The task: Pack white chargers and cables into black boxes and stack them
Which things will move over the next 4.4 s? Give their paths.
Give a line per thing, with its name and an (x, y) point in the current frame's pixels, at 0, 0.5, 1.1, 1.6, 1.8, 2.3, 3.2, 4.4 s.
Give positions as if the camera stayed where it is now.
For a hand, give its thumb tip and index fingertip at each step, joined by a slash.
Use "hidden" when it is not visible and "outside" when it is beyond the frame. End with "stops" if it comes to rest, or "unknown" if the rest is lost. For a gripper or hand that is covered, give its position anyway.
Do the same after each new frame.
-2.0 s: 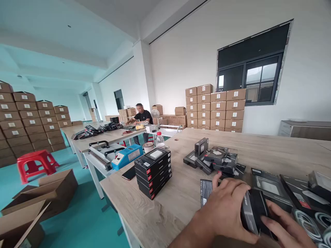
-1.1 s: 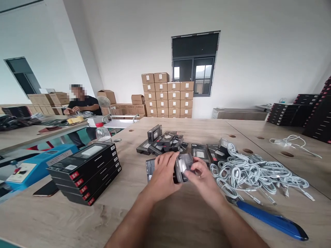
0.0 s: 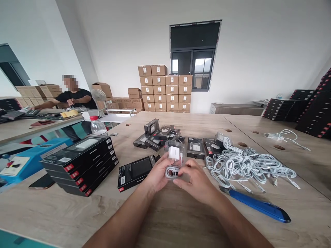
black charger box: (137, 172) (137, 172) (137, 172) (137, 172) (137, 172) (137, 172) (152, 168) (175, 167)
clear tray with white charger: (174, 160) (175, 160) (180, 164) (179, 166) (179, 167) (184, 172) (187, 150) (185, 165)
coiled white cable: (173, 172) (181, 170) (198, 158) (198, 175) (203, 165) (207, 146) hidden (206, 147)
left hand: (177, 161)/(177, 154) (178, 161)/(177, 152) (180, 166)/(182, 156) (179, 171)/(182, 156) (179, 168)/(181, 157) (184, 171)/(185, 160) (173, 176)/(171, 148) (191, 182)/(180, 142)
right hand: (175, 180)/(177, 177) (175, 176)/(181, 174) (192, 161)/(189, 157) (187, 162)/(179, 153) (200, 159)/(194, 150) (204, 150)/(204, 145) (199, 152)/(203, 143) (194, 171)/(189, 151)

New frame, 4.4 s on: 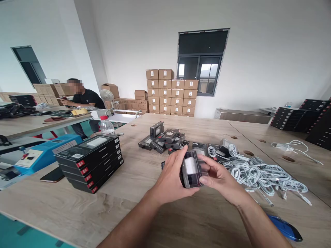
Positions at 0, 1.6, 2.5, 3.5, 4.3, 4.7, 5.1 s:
black charger box: (182, 170) (194, 176) (189, 169) (85, 141) stops
clear tray with white charger: (191, 169) (191, 176) (188, 165) hidden hidden hidden hidden
black charger box: (199, 149) (199, 149) (199, 149) (199, 149) (199, 149) (197, 150) (188, 164)
left hand: (196, 187)/(187, 146) (185, 166)/(189, 161) (188, 191)/(186, 154) (82, 159)/(95, 136) (208, 158)/(199, 148) (189, 156)/(192, 137) (178, 152)/(180, 142)
right hand: (201, 176)/(195, 155) (204, 164)/(204, 160) (204, 163)/(201, 155) (182, 186)/(176, 190) (202, 162)/(195, 163) (204, 158)/(217, 140) (197, 176)/(191, 159)

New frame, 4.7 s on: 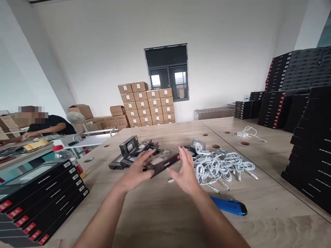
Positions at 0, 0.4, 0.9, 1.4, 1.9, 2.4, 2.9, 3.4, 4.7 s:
black charger box: (161, 162) (154, 178) (139, 173) (132, 169) (135, 172) (136, 173) (138, 174) (152, 192) (136, 173)
blue utility knife: (227, 205) (227, 205) (227, 205) (185, 185) (156, 180) (151, 183) (149, 182) (138, 188) (149, 182)
left hand: (153, 170)/(157, 149) (141, 169)/(146, 157) (143, 168)/(147, 168) (120, 169)/(137, 163) (120, 168)/(138, 164) (123, 168)/(140, 166) (128, 166)/(145, 168) (145, 171)/(157, 183) (141, 181)/(145, 171)
right hand: (170, 168)/(179, 147) (162, 189)/(156, 172) (170, 185)/(170, 179) (181, 192)/(181, 184) (159, 183)/(159, 177) (156, 185)/(155, 179) (155, 184)/(154, 178) (149, 189)/(145, 180) (150, 187)/(154, 188)

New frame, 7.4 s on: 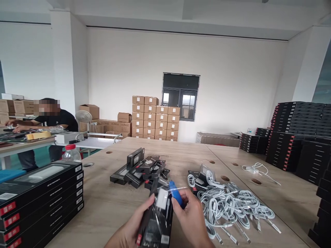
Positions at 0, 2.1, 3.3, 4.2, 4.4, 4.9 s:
black charger box: (158, 215) (162, 215) hidden (147, 205) (149, 198) (142, 214)
blue utility knife: (176, 194) (184, 246) stops
clear plastic wrap: (159, 214) (163, 220) outside hidden hidden hidden
left hand: (156, 194)/(162, 209) (158, 193)/(165, 199) unknown
right hand: (174, 197)/(175, 200) (183, 189)/(183, 207) outside outside (187, 203)/(182, 189) (161, 223)/(159, 203)

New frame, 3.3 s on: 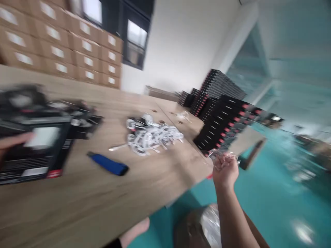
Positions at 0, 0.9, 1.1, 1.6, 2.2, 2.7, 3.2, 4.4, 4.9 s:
black charger box: hidden (48, 162) (47, 153) (32, 173) (42, 171) (30, 168) outside outside outside
clear tray with white charger: hidden hidden hidden hidden hidden hidden (107, 150) (77, 153) (79, 160)
coiled white cable: hidden hidden hidden hidden hidden hidden (94, 159) (92, 167) (117, 147)
right hand: (225, 156)/(225, 160) (180, 171)/(175, 168) (114, 146)/(109, 136) (80, 171)/(76, 156) (99, 161)/(90, 151) (81, 157)/(85, 156) (126, 133)/(128, 135) (96, 163)/(89, 152) (115, 144)/(110, 138)

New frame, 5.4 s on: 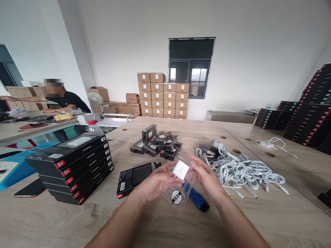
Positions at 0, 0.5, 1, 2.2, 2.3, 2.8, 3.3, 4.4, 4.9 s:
black charger box: (137, 178) (138, 180) (147, 171) (172, 172) (175, 172) (175, 177) (175, 178) (63, 139) (61, 137)
clear tray with white charger: (179, 182) (185, 159) (179, 160) (173, 170) (172, 171) (173, 175) (173, 177) hidden hidden
blue utility knife: (197, 198) (197, 198) (197, 198) (197, 198) (197, 198) (197, 198) (197, 198) (187, 189) (191, 171)
left hand: (175, 176)/(178, 162) (158, 184)/(158, 168) (165, 176)/(163, 149) unknown
right hand: (192, 160)/(190, 156) (200, 158)/(201, 156) (193, 160)/(196, 152) (194, 162)/(192, 152) (187, 167)/(192, 152) (187, 168)/(189, 163) (187, 166)/(181, 163) (185, 194)/(182, 179) (187, 171)/(183, 167)

